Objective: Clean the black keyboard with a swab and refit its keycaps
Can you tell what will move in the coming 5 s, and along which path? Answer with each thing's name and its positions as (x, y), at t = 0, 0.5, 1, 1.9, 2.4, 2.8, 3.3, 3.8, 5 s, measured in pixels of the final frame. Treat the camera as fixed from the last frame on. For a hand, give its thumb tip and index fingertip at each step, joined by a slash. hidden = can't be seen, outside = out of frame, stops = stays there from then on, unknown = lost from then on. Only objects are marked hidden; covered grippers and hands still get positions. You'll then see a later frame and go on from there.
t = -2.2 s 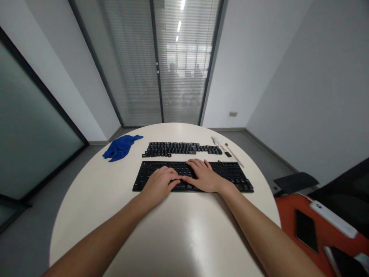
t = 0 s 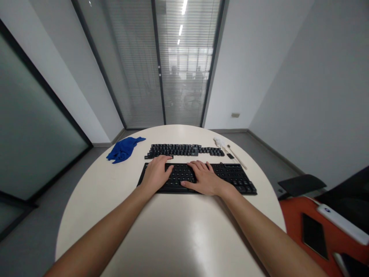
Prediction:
black keyboard: (196, 178) (200, 180) stops
small black keycap: (172, 157) (173, 157) (179, 157) (170, 178) (170, 180) (173, 181) (181, 184) stops
left hand: (171, 165)/(173, 158) (172, 159)/(175, 156) (178, 158)/(181, 156) (174, 181)/(179, 174) (174, 183)/(177, 181) (177, 184)/(180, 181) (182, 185)/(184, 186) stops
right hand: (181, 183)/(186, 164) (186, 185)/(190, 166) (188, 187)/(193, 168) (215, 156)/(225, 152) (215, 156)/(228, 157) (214, 155)/(223, 151) (187, 174)/(183, 161) (187, 178)/(182, 166) (186, 179)/(182, 167)

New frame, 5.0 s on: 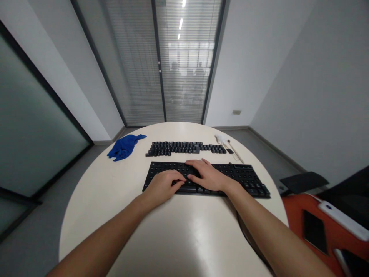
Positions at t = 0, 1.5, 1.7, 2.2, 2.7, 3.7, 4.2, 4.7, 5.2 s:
small black keycap: (170, 154) (170, 154) (170, 154) (170, 154) (170, 153) (176, 173) (181, 179) (184, 182) (184, 183)
left hand: (183, 181)/(187, 183) (182, 177)/(179, 166) (181, 179)/(179, 166) (174, 166)/(174, 159) (169, 155)/(173, 153) (178, 176)/(182, 172) (180, 180)/(185, 178) (182, 181)/(186, 182) (182, 183)/(186, 184)
right hand: (189, 176)/(184, 165) (185, 183)/(183, 164) (185, 185)/(183, 164) (184, 183)/(182, 164) (187, 186)/(184, 165) stops

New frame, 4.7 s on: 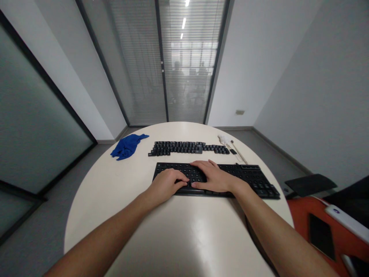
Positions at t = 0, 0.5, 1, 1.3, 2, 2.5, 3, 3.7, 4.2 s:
small black keycap: (168, 153) (168, 153) (168, 153) (168, 153) (168, 153) (168, 153) (168, 153) (171, 153) (179, 166)
left hand: (186, 182)/(190, 183) (186, 184)/(190, 185) (185, 178)/(189, 176) (185, 177)/(186, 168) (184, 179)/(184, 167) (184, 180)/(184, 167) (168, 158)/(170, 154) (170, 154)/(173, 154) (179, 168)/(183, 166)

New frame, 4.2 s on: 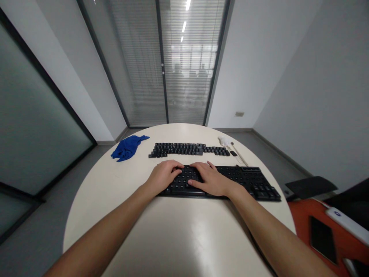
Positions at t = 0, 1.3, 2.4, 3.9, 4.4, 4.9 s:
small black keycap: (180, 168) (183, 183) (182, 184) hidden hidden hidden
left hand: (180, 170)/(184, 168) (181, 184)/(185, 182) (182, 178)/(185, 174) (179, 177)/(178, 165) (163, 158)/(166, 154) (167, 156)/(169, 155)

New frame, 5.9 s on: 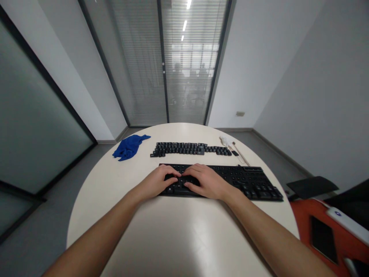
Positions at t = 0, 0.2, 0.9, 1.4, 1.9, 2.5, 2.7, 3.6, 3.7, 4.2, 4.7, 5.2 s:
small black keycap: (164, 155) (164, 155) (164, 155) (164, 155) (164, 155) (164, 155) (164, 155) (164, 155) (164, 155) (165, 155) (166, 156) (173, 169)
left hand: (177, 178)/(182, 177) (177, 182)/(182, 181) (178, 183)/(184, 182) (179, 184)/(185, 185) (179, 182)/(185, 180) (179, 179)/(181, 170) (179, 180)/(181, 169) (168, 163)/(169, 159) (162, 160)/(164, 157) (164, 156)/(167, 152) (166, 157)/(169, 155) (172, 170)/(176, 170)
right hand: (186, 185)/(182, 178) (186, 185)/(181, 180) (187, 184)/(183, 181) (187, 184)/(184, 182) (189, 189)/(184, 188) (187, 188)/(182, 188) (186, 187)/(181, 188) (185, 188)/(181, 186) stops

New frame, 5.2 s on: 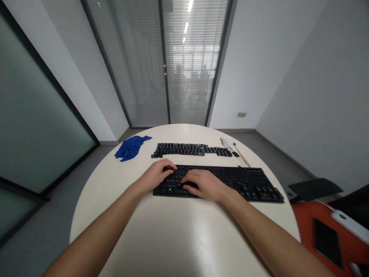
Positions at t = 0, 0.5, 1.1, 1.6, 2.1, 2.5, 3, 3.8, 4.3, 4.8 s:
small black keycap: (173, 169) (172, 182) (174, 183) (174, 184) hidden hidden hidden hidden hidden hidden
wide black keycap: (153, 156) (153, 156) (153, 156) (153, 156) (153, 156) (153, 156) (153, 156) (153, 156) (152, 158) (157, 169)
left hand: (172, 170)/(176, 170) (172, 183)/(175, 183) (171, 183)/(175, 186) (172, 183)/(176, 188) (175, 181)/(178, 182) (172, 180)/(176, 172) (171, 181)/(175, 173) (152, 159)/(154, 154) (151, 161)/(153, 158) (161, 171)/(163, 168)
right hand: (185, 186)/(181, 184) (183, 187)/(179, 184) (183, 187)/(179, 184) (182, 188)/(180, 188) (182, 190)/(175, 187) stops

